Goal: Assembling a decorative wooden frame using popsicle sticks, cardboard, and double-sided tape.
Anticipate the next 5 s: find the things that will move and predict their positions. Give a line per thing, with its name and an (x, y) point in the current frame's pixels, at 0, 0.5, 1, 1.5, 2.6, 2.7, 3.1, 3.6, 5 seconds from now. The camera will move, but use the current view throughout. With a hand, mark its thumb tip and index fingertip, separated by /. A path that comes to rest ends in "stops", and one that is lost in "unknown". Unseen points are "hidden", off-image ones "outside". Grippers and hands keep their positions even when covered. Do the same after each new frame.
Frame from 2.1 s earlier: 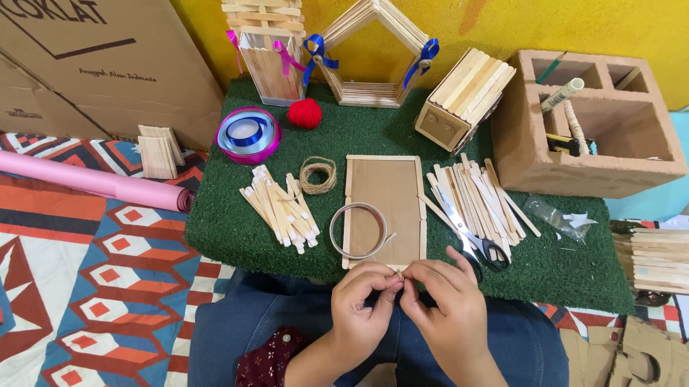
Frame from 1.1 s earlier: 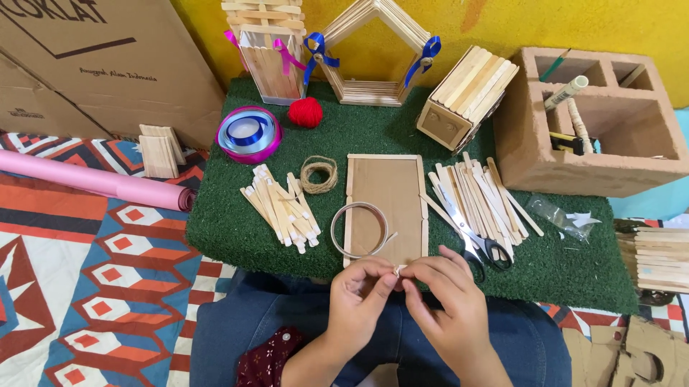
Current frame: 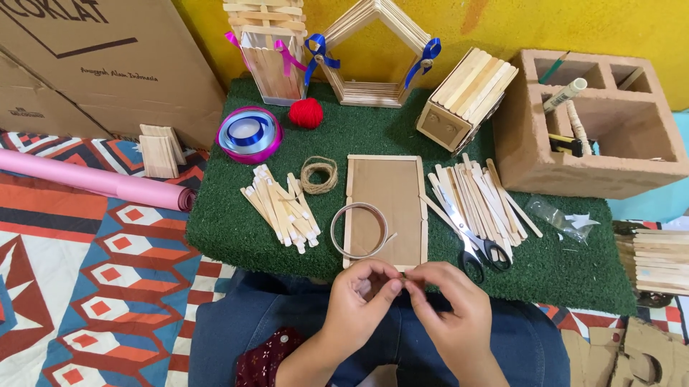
left hand: (398, 288)/(396, 280) (392, 287)/(391, 281) (401, 286)/(401, 276) (399, 284)/(397, 277) (399, 289)/(399, 286) (399, 289)/(398, 286) (400, 292)/(394, 294) (405, 298)/(402, 296) (405, 295)/(403, 290)
right hand: (408, 292)/(410, 277) (401, 290)/(403, 283) (408, 287)/(409, 282) (405, 286)/(406, 280) (403, 296)/(405, 279) (405, 296)/(408, 280) (409, 294)/(412, 275) (408, 293)/(404, 290) (410, 294)/(404, 293)

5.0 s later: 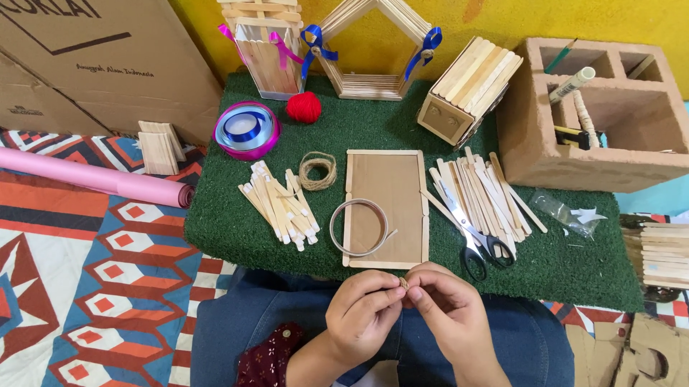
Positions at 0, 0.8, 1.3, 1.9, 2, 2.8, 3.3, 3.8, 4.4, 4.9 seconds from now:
right hand: (410, 293)/(404, 292) (420, 286)/(408, 293) (408, 298)/(411, 286) (411, 291)/(412, 278) (411, 294)/(413, 279) (411, 302)/(412, 281) (417, 298)/(416, 289) (419, 301)/(419, 292) (422, 300)/(419, 299) (423, 294)/(414, 294)

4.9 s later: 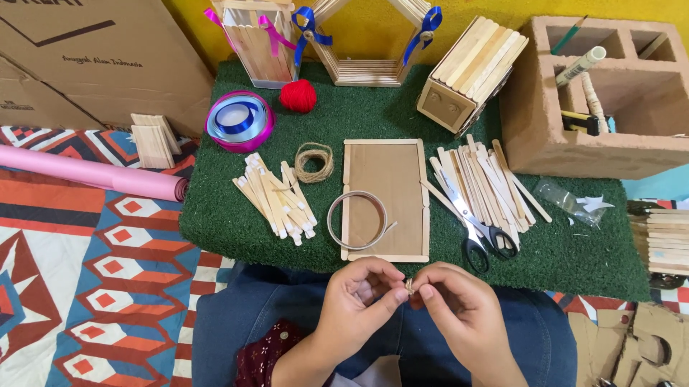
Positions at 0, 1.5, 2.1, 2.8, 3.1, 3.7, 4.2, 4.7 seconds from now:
left hand: (402, 297)/(398, 279) (400, 289)/(396, 280) (403, 292)/(397, 281) (405, 295)/(402, 285) (405, 293)/(404, 280) (401, 294)/(403, 269) (401, 290)/(398, 284) (402, 281)/(397, 280)
right hand: (423, 291)/(414, 292) (410, 291)/(410, 274) (415, 295)/(414, 283) (419, 297)/(418, 290) (421, 295)/(416, 291) (416, 293)/(413, 287) (408, 296)/(411, 287) (407, 290)/(408, 281)

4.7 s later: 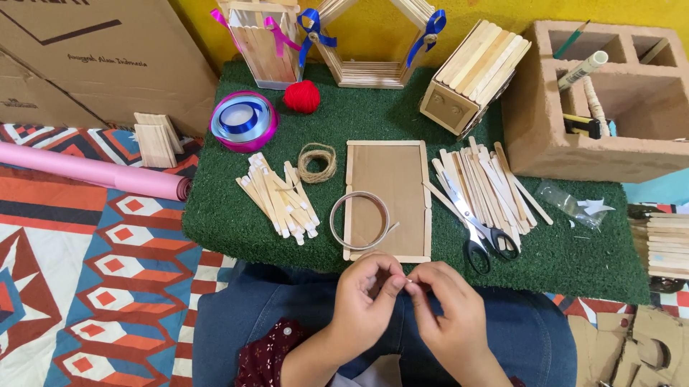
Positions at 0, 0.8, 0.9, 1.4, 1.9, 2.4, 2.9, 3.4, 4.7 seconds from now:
left hand: (405, 281)/(400, 280) (409, 289)/(408, 272) (409, 291)/(410, 275) (409, 297)/(413, 289) (410, 300)/(412, 291) (416, 298)/(413, 276) (406, 296)/(403, 277) (408, 298)/(405, 281) (394, 275)/(394, 267)
right hand: (410, 289)/(411, 281) (421, 292)/(421, 277) (421, 292)/(423, 278) (418, 295)/(418, 279) (426, 298)/(423, 287) (424, 298)/(422, 281) (419, 293)/(420, 282) (421, 297)/(422, 289) (620, 234)/(621, 209)

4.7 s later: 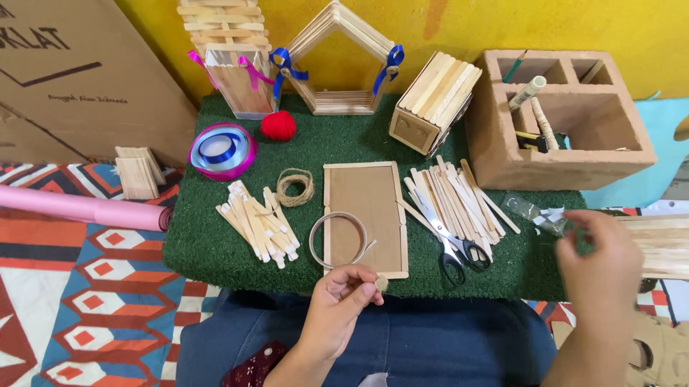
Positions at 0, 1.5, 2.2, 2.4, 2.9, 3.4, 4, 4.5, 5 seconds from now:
small twine spiral: (381, 283) (371, 278) (378, 292) (379, 293) (370, 198) (370, 192) (401, 220) stops
double-sided tape roll: (338, 240) (338, 240) (338, 240) (338, 240) (335, 236) (301, 236) (317, 242) stops
left hand: (372, 288)/(371, 280) (371, 283)/(372, 274) (377, 297)/(373, 280) (378, 296)/(367, 276) (354, 266)/(357, 251) (325, 258)/(298, 245) (353, 264)/(362, 247) stops
right hand: (573, 239)/(571, 216) (389, 301)/(399, 265) (393, 295)/(394, 292) (394, 296)/(395, 298) (381, 202)/(379, 197) (386, 193)/(378, 184) (413, 222)/(408, 221) stops

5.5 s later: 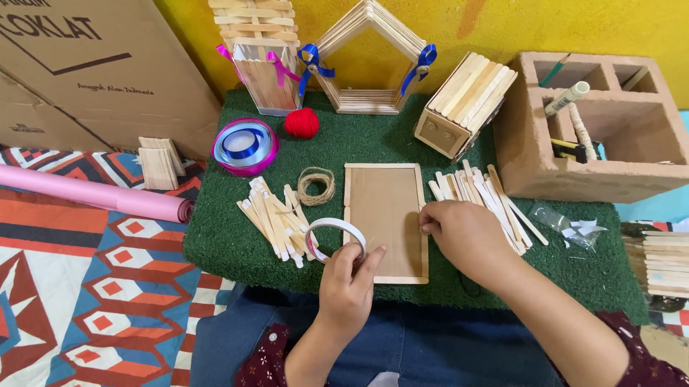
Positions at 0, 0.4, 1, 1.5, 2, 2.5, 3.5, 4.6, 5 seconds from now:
double-sided tape roll: (335, 243) (334, 244) (335, 241) (329, 240) (328, 261) (412, 285) (231, 220) (301, 207) (301, 207)
jute twine roll: (315, 186) (315, 186) (315, 186) (315, 186) (315, 186) (315, 186) (322, 182) (378, 321) (347, 325)
left hand: (372, 261)/(381, 246) (371, 262)/(380, 247) (371, 261)/(379, 245) (360, 257)/(369, 240) (345, 291)/(329, 271) (409, 325)/(425, 299) (268, 240)/(262, 229) (394, 385)/(404, 311) (364, 349)/(376, 320)
right hand: (430, 228)/(428, 228) (442, 211)/(437, 209) (448, 249)/(423, 221) (453, 259)/(427, 226) (451, 267)/(436, 246) (421, 332)/(419, 322) (337, 201)/(330, 194) (380, 343)/(401, 312) (422, 341)/(420, 333)

